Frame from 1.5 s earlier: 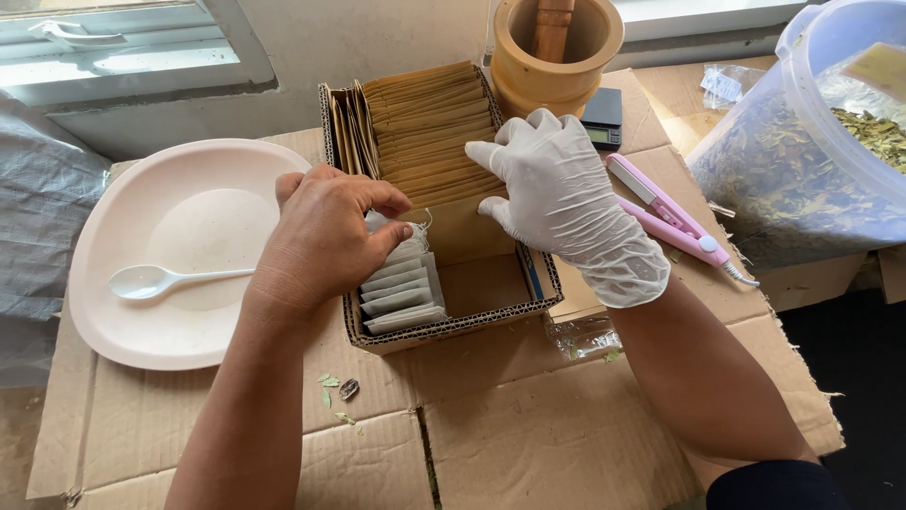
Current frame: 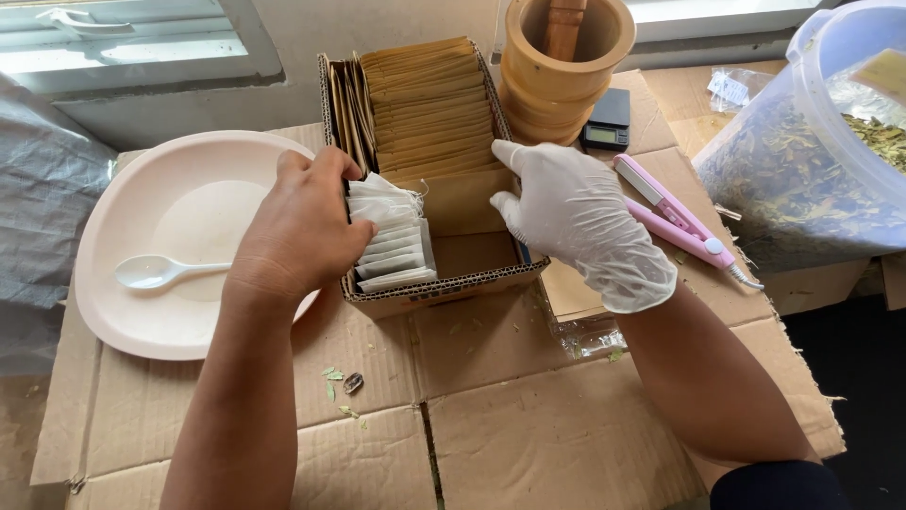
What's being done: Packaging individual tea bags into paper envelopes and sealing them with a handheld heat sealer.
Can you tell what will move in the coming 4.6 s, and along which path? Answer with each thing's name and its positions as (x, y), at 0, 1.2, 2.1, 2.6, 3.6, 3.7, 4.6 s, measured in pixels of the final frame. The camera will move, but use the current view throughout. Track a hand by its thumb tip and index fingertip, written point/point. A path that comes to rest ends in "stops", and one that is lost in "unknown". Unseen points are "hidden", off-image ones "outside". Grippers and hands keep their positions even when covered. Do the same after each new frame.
white tea bag with string: hidden (389, 205) (457, 196) (467, 220) (455, 227) stops
left hand: (364, 232)/(354, 181) (367, 190)/(361, 192) (429, 170)/(426, 168) (434, 211)/(439, 203) (434, 207)/(423, 197) (437, 208)/(428, 195) (447, 227)/(439, 198)
right hand: (504, 197)/(494, 143) (460, 210)/(442, 195) (465, 180)/(459, 122) (489, 205)/(461, 171) (486, 209)/(466, 161) (484, 214)/(463, 162) (465, 221)/(461, 166)

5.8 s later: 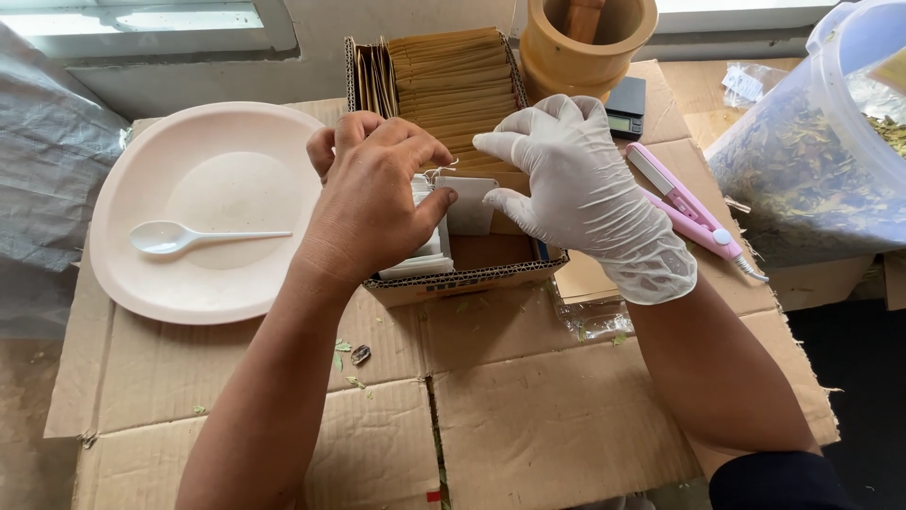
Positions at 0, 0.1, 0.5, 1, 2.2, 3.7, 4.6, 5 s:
pink handheld heat sealer: (688, 213) (688, 213) (688, 213) (688, 213) (678, 219) (516, 141) (532, 167) (550, 156)
left hand: (453, 192)/(445, 170) (450, 189)/(444, 168) (466, 194)/(460, 169) (540, 190)/(547, 182) (655, 215)/(656, 192) (420, 194)/(402, 158) (449, 185)/(440, 179) (456, 196)/(445, 182)
right hand: (479, 203)/(477, 144) (476, 204)/(476, 144) (487, 190)/(488, 133) (599, 166)/(589, 164) (676, 238)/(686, 192) (522, 171)/(494, 107) (535, 191)/(530, 173) (559, 178)/(532, 144)

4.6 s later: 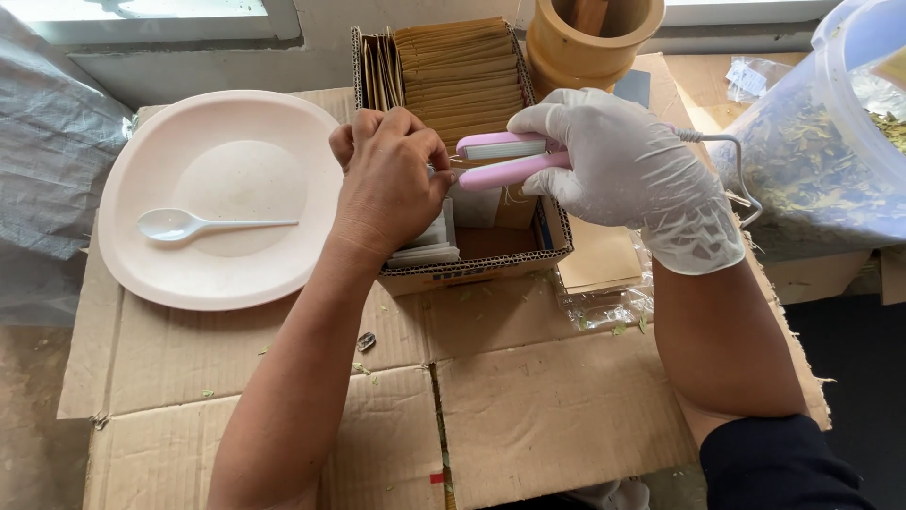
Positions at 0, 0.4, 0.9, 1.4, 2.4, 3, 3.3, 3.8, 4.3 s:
white tea bag with string: (476, 204) (476, 203) (477, 176) (478, 178) (470, 188) (470, 181) (472, 182) (468, 164) (469, 178)
pink handheld heat sealer: (535, 159) (554, 148) (554, 147) (543, 143) (510, 154) (510, 150) (512, 150) (506, 133) (502, 146)
left hand: (452, 176)/(444, 171) (459, 187)/(448, 173) (444, 164)/(431, 164) (467, 179)/(437, 154) (460, 179)/(448, 167) (460, 165)/(451, 149) (463, 161)/(451, 143) (491, 193)/(428, 73) (480, 175)/(467, 130)
right hand: (538, 183)/(533, 165) (562, 171)/(535, 136) (554, 168)/(526, 114) (533, 161)/(513, 125) (505, 177)/(487, 124) (501, 168)/(496, 110) (490, 151)/(516, 166) (505, 122)/(528, 154) (501, 113)/(543, 167)

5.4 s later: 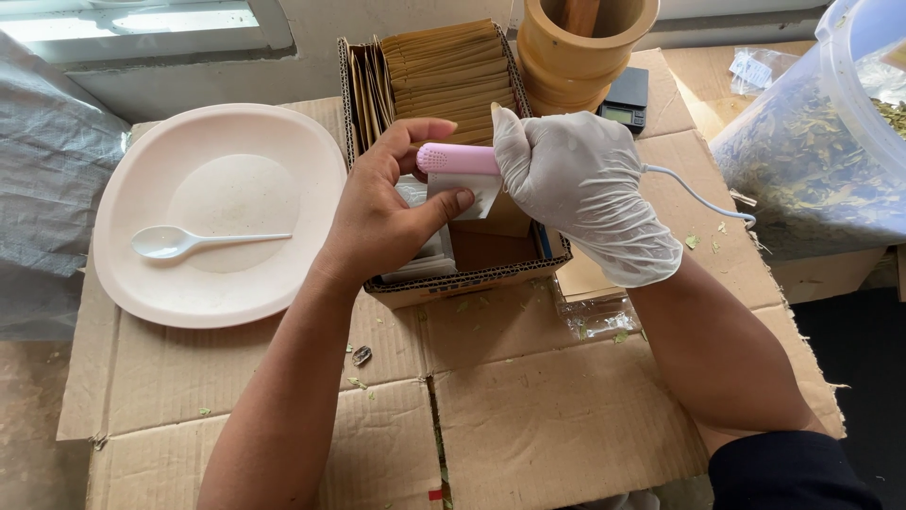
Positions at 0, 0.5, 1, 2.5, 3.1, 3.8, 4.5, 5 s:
left hand: (469, 199)/(452, 134) (457, 153)/(445, 185) (445, 160)/(439, 163) (461, 189)/(450, 165) stops
right hand: (503, 115)/(530, 168) (493, 126)/(538, 180) (485, 133)/(523, 170) (485, 153)/(497, 130) (488, 148)/(497, 124) (489, 150)/(497, 130) (489, 150)/(498, 135) (491, 143)/(502, 131)

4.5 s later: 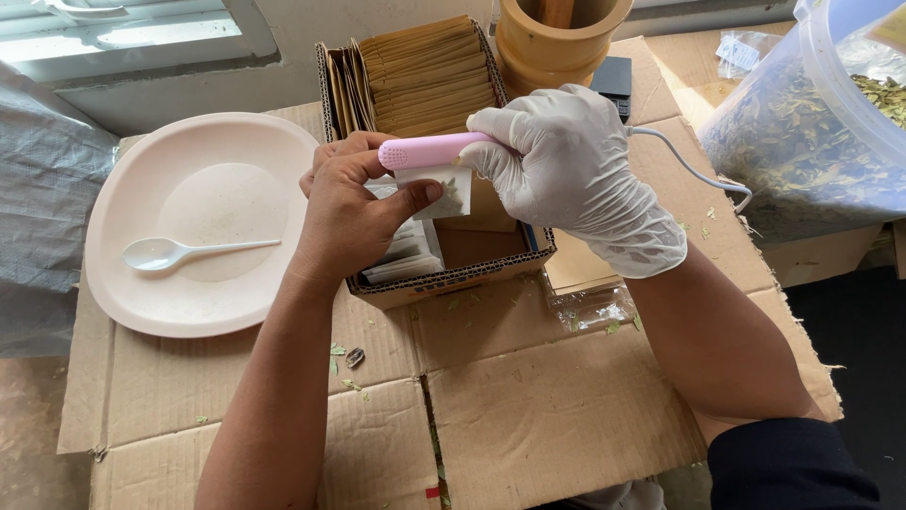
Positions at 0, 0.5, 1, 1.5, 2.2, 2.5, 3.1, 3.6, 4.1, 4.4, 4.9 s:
white tea bag with string: (436, 191) (438, 180) (440, 175) (440, 179) (451, 174) (452, 177) (454, 178) stops
pink handheld heat sealer: (464, 147) (466, 142) (471, 139) (472, 138) (483, 133) (485, 135) (485, 138) stops
left hand: (439, 188)/(432, 164) (442, 187)/(429, 159) (441, 185)/(415, 178) stops
right hand: (466, 147)/(475, 131) (467, 139)/(478, 127) (470, 136)/(483, 126) (469, 136)/(485, 128) (481, 129)/(503, 131) (481, 130)/(504, 135) (484, 133)/(517, 144) (484, 134)/(520, 145) (487, 134)/(509, 137) stops

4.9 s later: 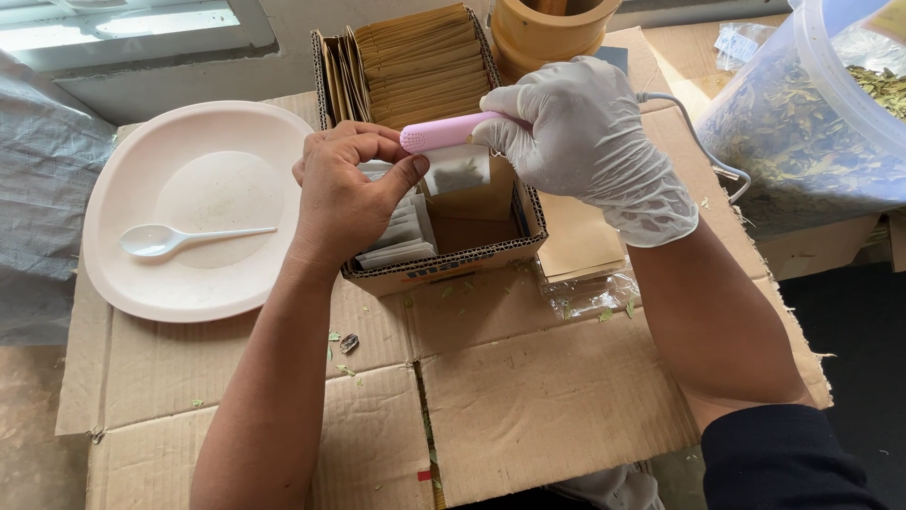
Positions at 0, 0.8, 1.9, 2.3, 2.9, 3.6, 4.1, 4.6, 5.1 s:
white tea bag with string: (456, 167) (490, 206) (490, 206) (490, 206) (490, 206) (491, 203) (493, 201) (478, 193) (487, 216)
pink handheld heat sealer: (481, 127) (494, 133) (677, 138) (666, 153) (668, 160) (628, 136) stops
left hand: (427, 161)/(416, 164) (431, 179)/(419, 173) (605, 148)/(608, 88) (611, 177)/(603, 139) (619, 192)/(613, 144) (593, 176)/(586, 111) (491, 194)/(481, 169) (428, 171)/(440, 182) (516, 181)/(504, 164)
right hand: (477, 124)/(501, 125) (487, 145)/(524, 140) (631, 163)/(674, 131) (624, 172)/(667, 163) (652, 166)/(662, 140) (589, 143)/(601, 128) (522, 171)/(518, 123) (543, 148)/(553, 110) (561, 159)/(551, 129)

